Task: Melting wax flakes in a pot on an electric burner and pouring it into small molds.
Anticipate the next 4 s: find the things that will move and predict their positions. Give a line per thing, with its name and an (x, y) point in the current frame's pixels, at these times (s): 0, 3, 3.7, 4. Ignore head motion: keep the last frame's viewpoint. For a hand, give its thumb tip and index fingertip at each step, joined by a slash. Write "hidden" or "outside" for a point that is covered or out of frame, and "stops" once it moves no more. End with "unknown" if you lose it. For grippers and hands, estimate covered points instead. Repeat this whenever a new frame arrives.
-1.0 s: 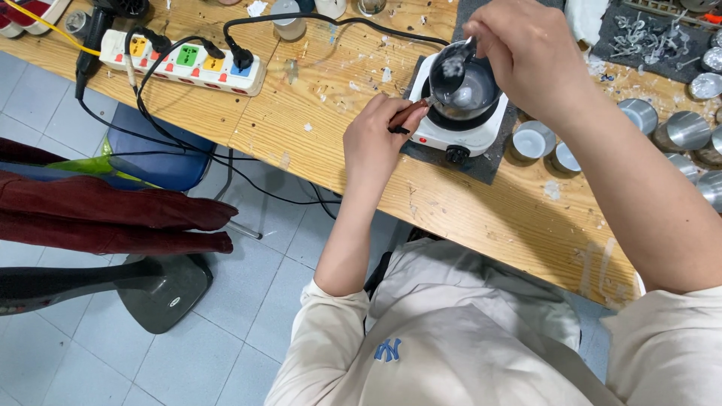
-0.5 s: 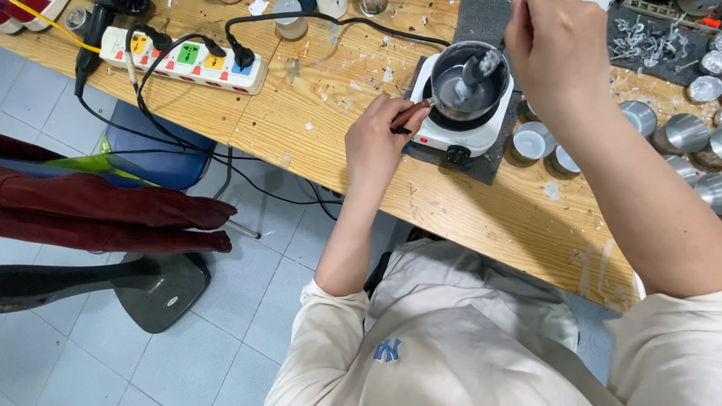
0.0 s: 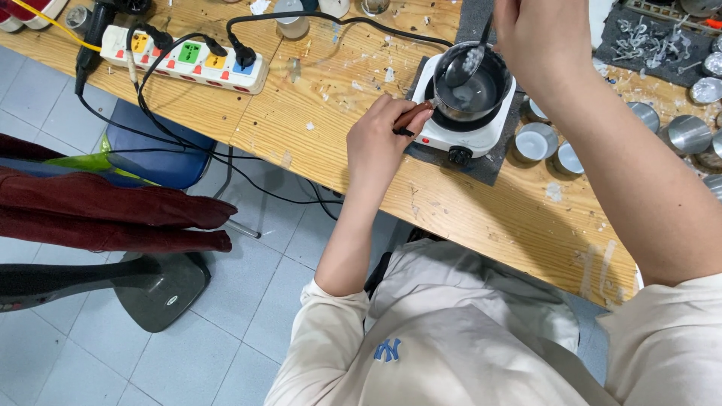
metal spoon: (476, 53) (499, 60) hidden hidden
right hand: outside/(509, 6) outside/(526, 12) unknown

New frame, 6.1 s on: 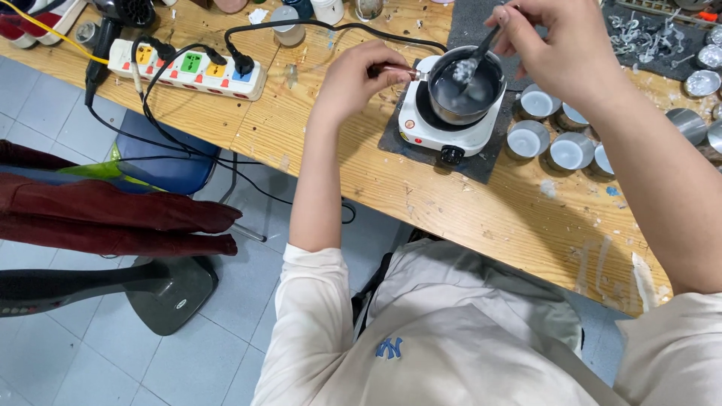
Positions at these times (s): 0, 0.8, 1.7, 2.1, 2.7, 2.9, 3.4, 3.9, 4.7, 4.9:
metal spoon: (478, 54) (452, 84) (447, 51) (440, 72) (456, 48) (447, 50) (437, 70) (486, 55) (494, 75) (495, 81)
left hand: (409, 79)/(405, 68) (408, 62)/(409, 53) (405, 63)/(406, 53) (405, 62)/(406, 52) (404, 62)/(405, 51) (405, 62)/(405, 52) (402, 62)/(403, 51) (402, 71)/(399, 61) (421, 124)/(410, 123) (422, 131)/(407, 134)
right hand: (502, 15)/(493, 26) (467, 74)/(459, 71) (453, 16)/(461, 30) (457, 56)/(447, 53) (464, 12)/(474, 27) (457, 17)/(452, 24) (453, 59)/(439, 53) (512, 40)/(503, 36) (515, 88)/(513, 86) (522, 87)/(519, 89)

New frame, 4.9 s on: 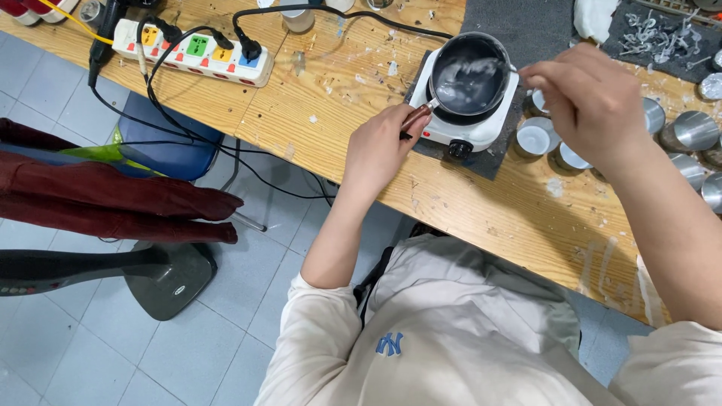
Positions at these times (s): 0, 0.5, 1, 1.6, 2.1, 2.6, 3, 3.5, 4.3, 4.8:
small metal pot with wooden handle: (469, 77) (467, 74) (464, 46) (470, 71) stops
metal spoon: (504, 69) (517, 83) (526, 30) (501, 50) (518, 83) (509, 70) (520, 89) (514, 67) (497, 72) (511, 51)
left hand: (427, 121)/(411, 124) (433, 116)/(414, 125) (425, 90)/(410, 106) (433, 114)/(415, 123) (439, 125)/(420, 126) (437, 127)/(420, 123) (440, 128)/(421, 126) (438, 126)/(421, 129) (434, 112)/(419, 118) (435, 105)/(422, 113)
right hand: (531, 76)/(529, 77) (558, 57)/(542, 76) (582, 21)/(558, 28) (523, 49)/(527, 54) (562, 61)/(543, 74) (543, 75)/(536, 81) (560, 69)/(544, 83) (555, 75)/(543, 81) (526, 55)/(522, 67) (536, 25)/(533, 40)

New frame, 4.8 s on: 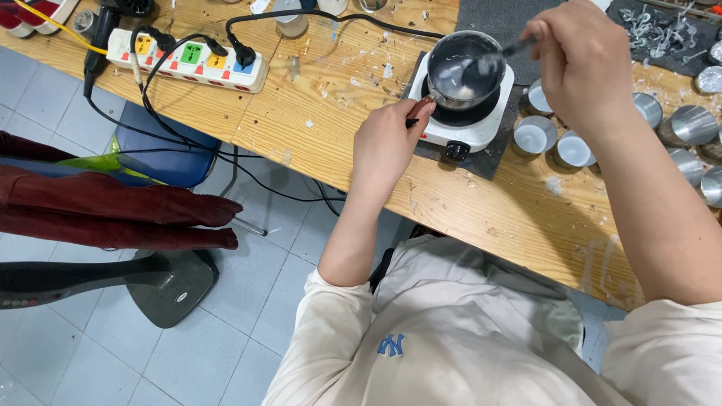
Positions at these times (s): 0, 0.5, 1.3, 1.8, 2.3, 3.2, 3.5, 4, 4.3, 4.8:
small metal pot with wooden handle: (465, 71) (463, 72) (463, 71) (462, 73) (462, 74) (462, 74) (462, 72) (513, 81) (591, 114) (687, 128)
metal spoon: (508, 52) (497, 43) (497, 54) (491, 46) (485, 51) (478, 57) (499, 48) (589, 66) (674, 111) outside
left hand: (432, 107)/(419, 116) (429, 106)/(418, 118) (430, 106)/(419, 117) (431, 108)/(419, 119) (431, 109)/(418, 120) (431, 108)/(417, 120) (430, 107)/(413, 122) (468, 134)/(448, 142) (534, 166)/(513, 167) (615, 183)/(589, 176)
right hand: (532, 26)/(529, 40) (525, 20)/(522, 36) (522, 28)/(519, 47) (520, 31)/(518, 46) (511, 44)/(510, 53) (502, 50)/(504, 54) (534, 27)/(529, 36) (659, 61)/(643, 62) outside outside

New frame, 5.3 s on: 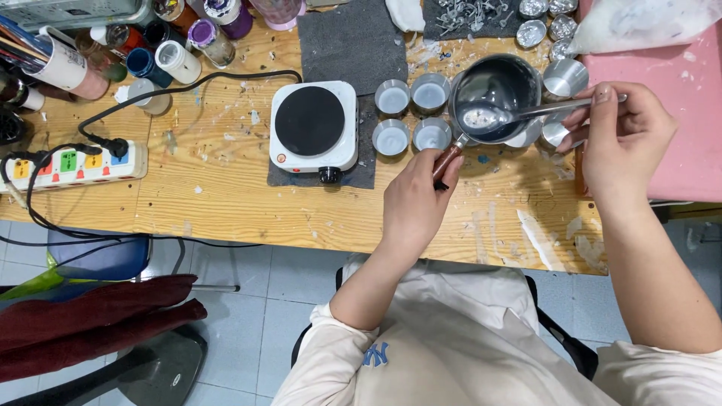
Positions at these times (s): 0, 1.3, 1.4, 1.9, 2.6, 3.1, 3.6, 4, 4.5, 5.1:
small metal pot with wooden handle: (494, 100) (469, 58) (464, 55) (466, 55) (486, 61) (500, 68) (508, 72) (484, 68) (478, 66) (497, 66)
metal spoon: (536, 111) (600, 55) (600, 57) (573, 56) (555, 68) (543, 83) (562, 79) (596, 85) (581, 101) (625, 84)
left hand: (460, 164)/(441, 161) (448, 116)/(431, 123) (443, 114)/(427, 120) (443, 113)/(427, 117) (458, 120)/(440, 122) (470, 129)/(450, 127) (474, 133)/(455, 131) (459, 124)/(441, 127) (452, 123)/(434, 127) (468, 123)/(448, 127)
right hand: (601, 92)/(585, 104) (695, 37)/(671, 49) (691, 42)/(670, 51) (627, 52)/(619, 62) (626, 55)/(610, 58) (601, 64)/(583, 74) (638, 54)/(616, 66) (682, 61)/(660, 76) (642, 88)/(632, 99) (721, 82)/(698, 84)

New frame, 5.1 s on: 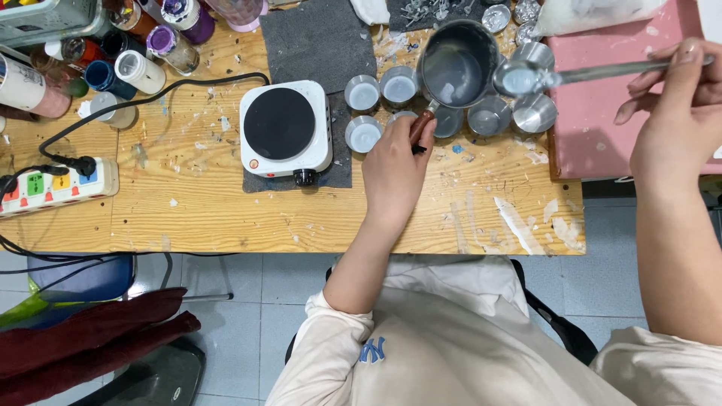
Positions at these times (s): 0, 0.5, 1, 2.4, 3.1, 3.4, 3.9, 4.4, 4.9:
small metal pot with wooden handle: (458, 65) (488, 64) (494, 62) (470, 43) (485, 49) (492, 52) (506, 58) (508, 63) (481, 55)
metal spoon: (587, 73) (531, 72) (540, 71) (589, 34) (555, 47) (533, 59) (543, 75) (568, 74) (613, 89)
left hand: (435, 125)/(416, 130) (458, 127)/(439, 126) (466, 125)/(445, 125) (448, 104)/(429, 112) (459, 112)/(441, 112) (466, 117)/(447, 117) (476, 125)/(456, 119) (477, 127)/(457, 123) (457, 118)/(438, 114)
right hand: (678, 67)/(657, 70) (575, 63)/(572, 72) (609, 50)/(588, 64) (650, 31)/(636, 39) (639, 36)/(617, 38) (576, 52)/(572, 59) (612, 51)/(591, 69) (649, 49)/(626, 68) (695, 72)/(674, 84)

